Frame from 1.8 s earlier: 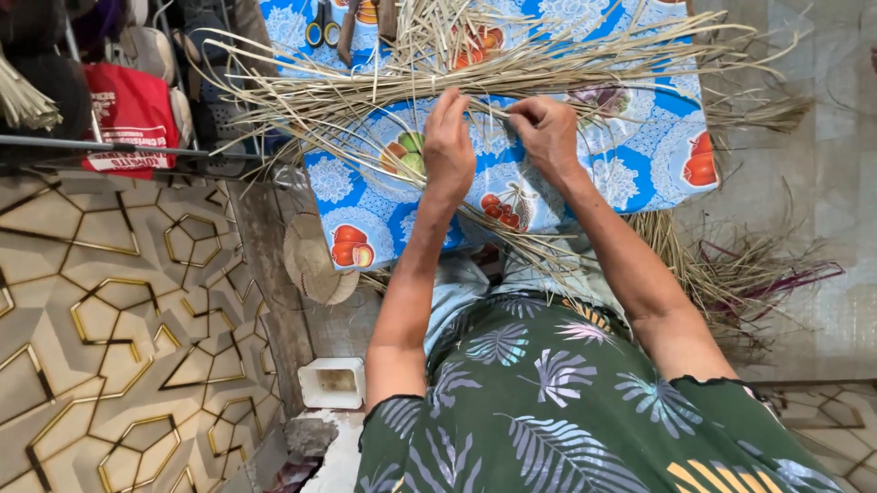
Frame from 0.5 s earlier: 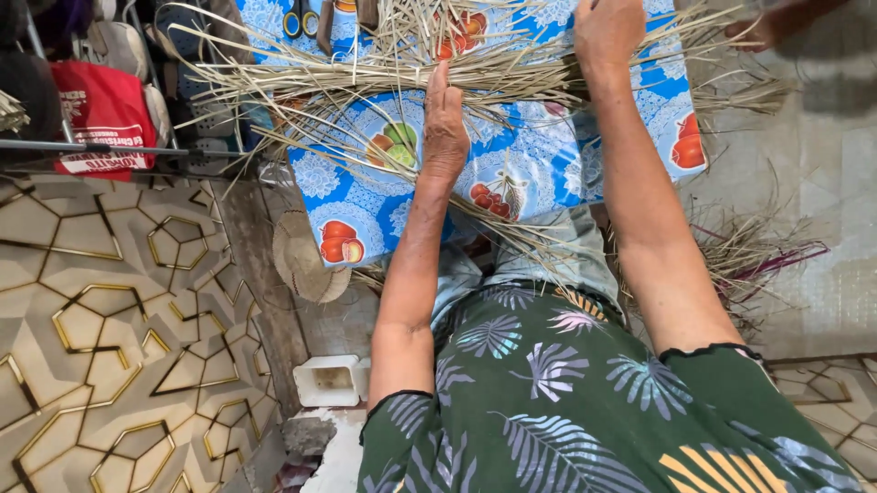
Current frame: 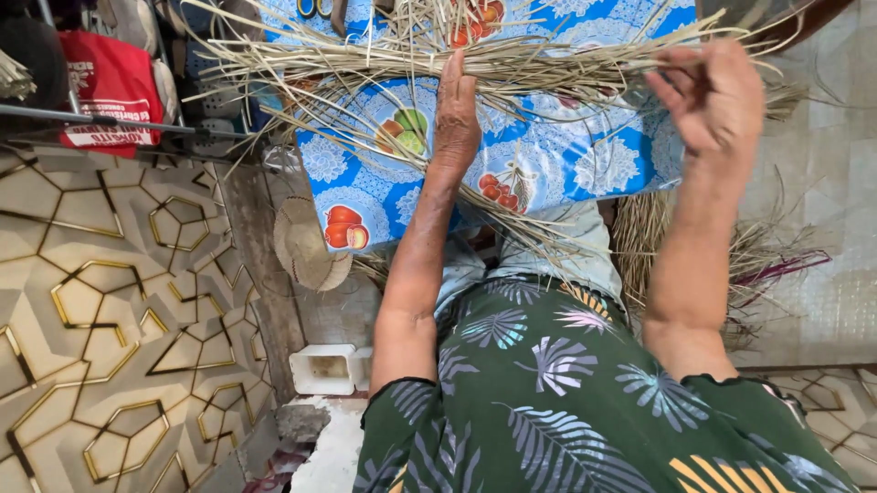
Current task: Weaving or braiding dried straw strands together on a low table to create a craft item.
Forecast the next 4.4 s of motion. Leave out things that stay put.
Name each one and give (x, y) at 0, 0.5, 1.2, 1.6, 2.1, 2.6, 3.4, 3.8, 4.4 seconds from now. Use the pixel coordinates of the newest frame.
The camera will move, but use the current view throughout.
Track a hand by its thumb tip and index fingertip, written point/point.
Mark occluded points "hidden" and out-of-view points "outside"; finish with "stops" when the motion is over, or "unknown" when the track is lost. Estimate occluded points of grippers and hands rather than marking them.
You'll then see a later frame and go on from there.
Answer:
single dried straw strand: hidden hidden (474, 213) (459, 221) (449, 216) (397, 204) (401, 163) (418, 161) (431, 163)
left hand: (456, 104)/(476, 82) (465, 114)/(481, 93) (457, 224)/(457, 221) (454, 227)/(452, 228) (417, 255)/(424, 258) (238, 300)/(243, 316) (418, 211)/(416, 205) (440, 209)/(435, 202) (452, 224)/(449, 219)
right hand: (697, 41)/(695, 59) (771, 137)/(758, 126) (500, 212)/(482, 185) (470, 222)/(465, 221) (507, 167)/(499, 176) (576, 114)/(560, 115) (475, 208)/(480, 205) (446, 212)/(451, 216) (451, 216)/(450, 203)

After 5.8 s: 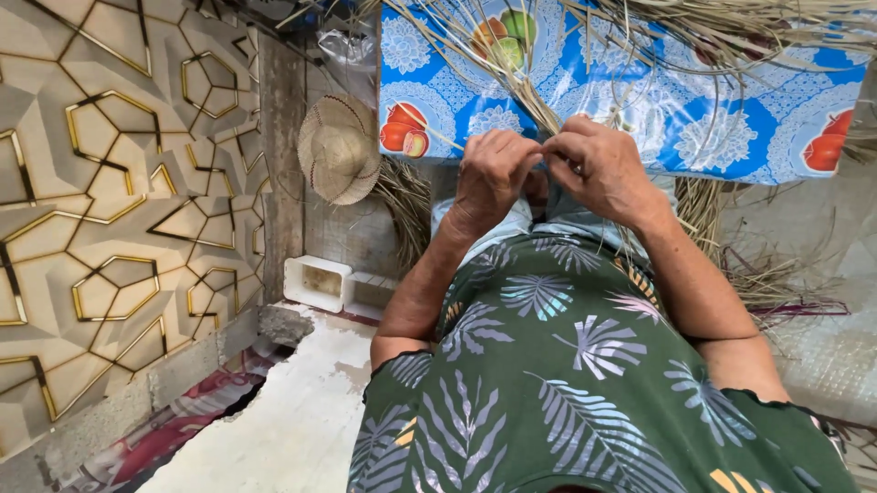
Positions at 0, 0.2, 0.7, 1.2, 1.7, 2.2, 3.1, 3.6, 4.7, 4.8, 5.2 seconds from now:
partly braided straw bundle: (533, 103) (533, 103) (533, 103) (519, 103) (522, 108) (518, 103) (505, 96) (515, 95) stops
single dried straw strand: (540, 148) (538, 145) (482, 105) (547, 54) (552, 60) (550, 52) (541, 52) hidden hidden hidden hidden
left hand: (542, 157)/(537, 156) (526, 160)/(516, 164) (438, 137)/(440, 148) (506, 97)/(503, 89) (507, 100)/(507, 97) (503, 96)/(503, 96) (505, 92)/(506, 94) stops
right hand: (547, 155)/(547, 155) (571, 125)/(570, 129) outside/(813, 2) (538, 136)/(529, 113) (536, 132)/(529, 115) (522, 92)/(516, 88) (503, 105)/(513, 106) (513, 88)/(528, 86) (526, 104)/(533, 111) (524, 104)/(522, 113) (516, 83)/(504, 92)

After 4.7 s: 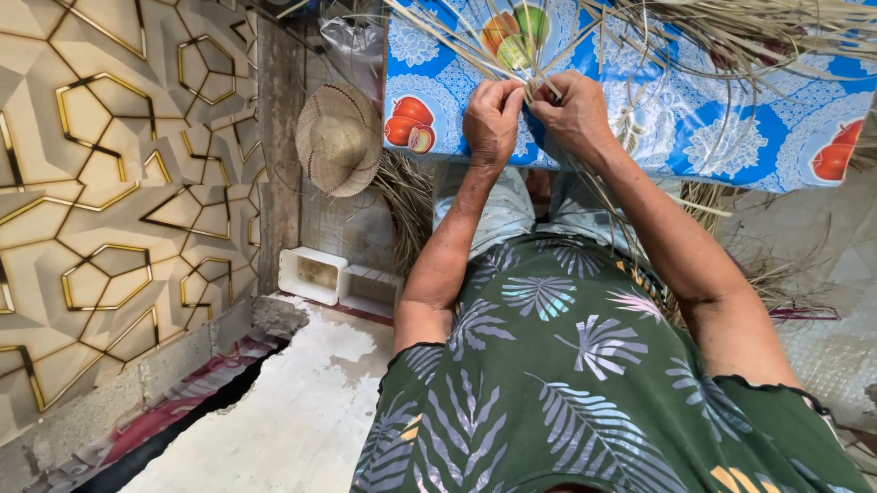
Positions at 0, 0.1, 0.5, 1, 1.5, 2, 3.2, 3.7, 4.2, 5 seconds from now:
right hand: (539, 104)/(546, 112) (537, 104)/(535, 113) (532, 83)/(518, 91) (518, 71)/(528, 80) (523, 67)/(525, 78) (517, 96)/(518, 91) (534, 78)/(521, 90) (532, 59)/(542, 62) (519, 78)/(522, 77) unknown

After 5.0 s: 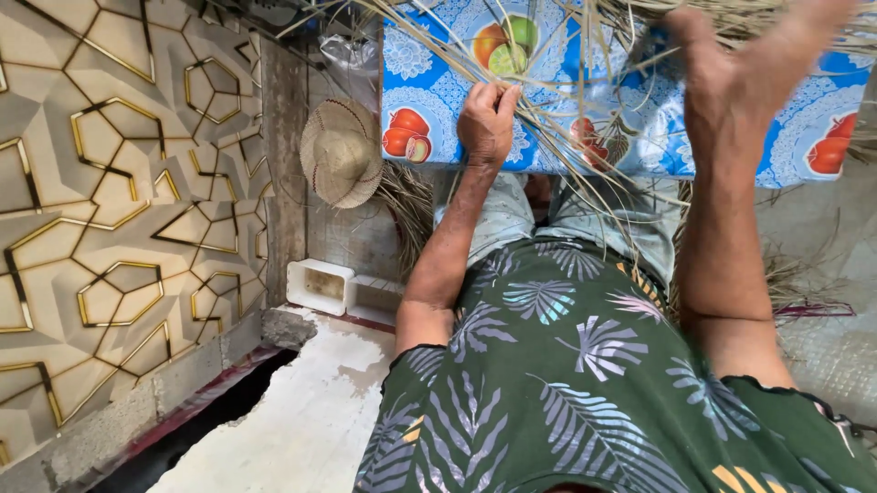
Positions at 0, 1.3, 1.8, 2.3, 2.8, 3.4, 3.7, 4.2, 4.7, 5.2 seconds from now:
partly braided straw bundle: (525, 107) (511, 101) (515, 101) (525, 99) (532, 100) (534, 93) (530, 88) (535, 91) (536, 96) (547, 95)
left hand: (516, 89)/(508, 102) (497, 105)/(494, 105) (512, 96)/(506, 106) (513, 96)/(504, 90) outside (507, 100)/(505, 89) (528, 80)/(521, 82) (530, 66)/(522, 80) (550, 79)/(518, 97) (543, 82)/(527, 83)

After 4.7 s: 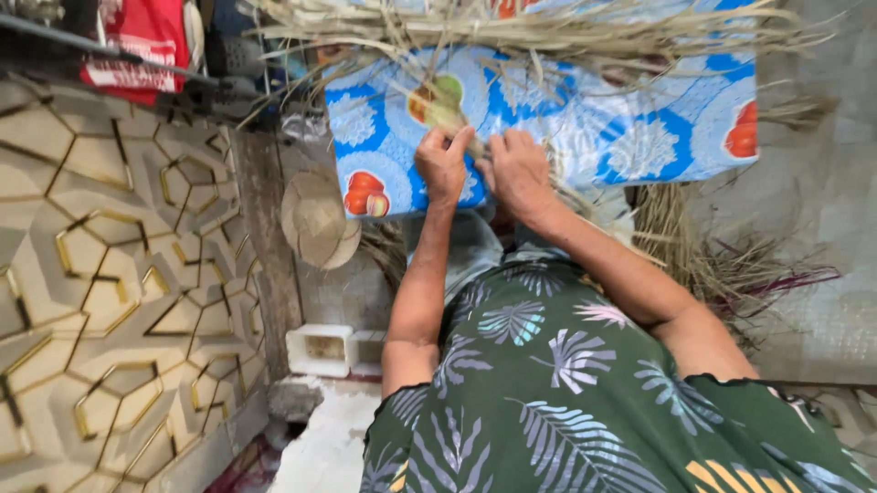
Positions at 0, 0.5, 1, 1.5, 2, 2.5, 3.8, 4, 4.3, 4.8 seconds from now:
partly braided straw bundle: (470, 142) (481, 139) (445, 157) stops
single dried straw strand: hidden hidden hidden (654, 25) (666, 22) (817, 53) (461, 137) (184, 254) (467, 183) (477, 193)
left hand: (475, 129)/(451, 148) (468, 132)/(456, 135) (518, 83)/(525, 44) (493, 88)/(496, 35) (497, 88)/(503, 41) (539, 92)/(537, 66) (173, 274)/(180, 275) (271, 254)/(235, 255) (467, 195)/(461, 177) (477, 203)/(475, 201)
right hand: (480, 164)/(497, 149) (604, 96)/(600, 98) outside (669, 15)/(659, 20) outside (845, 50)/(789, 56) (705, 26)/(693, 32) (547, 138)/(552, 131) (474, 183)/(476, 188) (487, 186)/(485, 189)

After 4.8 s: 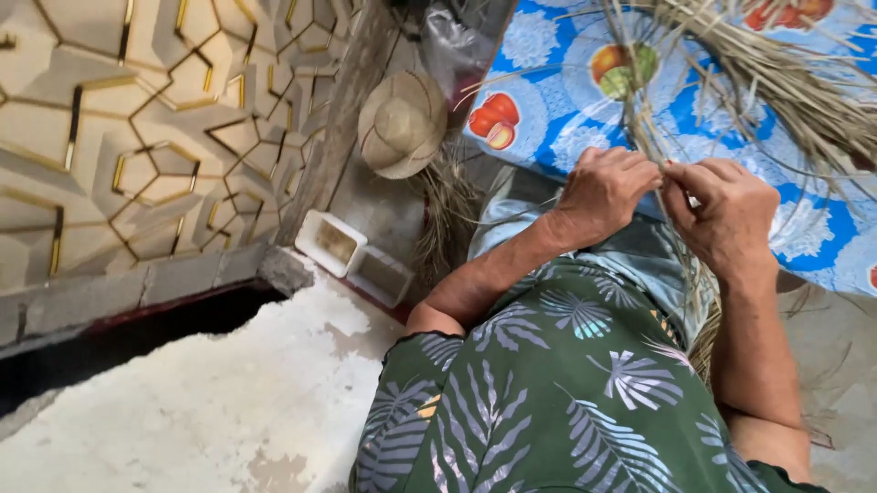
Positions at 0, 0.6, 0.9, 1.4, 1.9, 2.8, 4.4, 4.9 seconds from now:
single dried straw strand: (660, 173) (674, 131) (678, 158) (618, 105) (657, 174) (590, 126) (598, 167) (589, 155)
left hand: (657, 182)/(653, 179) (674, 150)/(682, 138) (662, 147)/(653, 148) (400, 59)/(393, 72) (655, 180)/(655, 172) (349, 101)/(355, 127) (467, 10)/(462, 20) unknown
right hand: (674, 172)/(669, 173) (666, 165)/(651, 155) (696, 154)/(687, 156) outside/(875, 171) (662, 179)/(661, 181) (842, 160)/(819, 164) (744, 314)/(733, 301) (753, 317)/(752, 316)

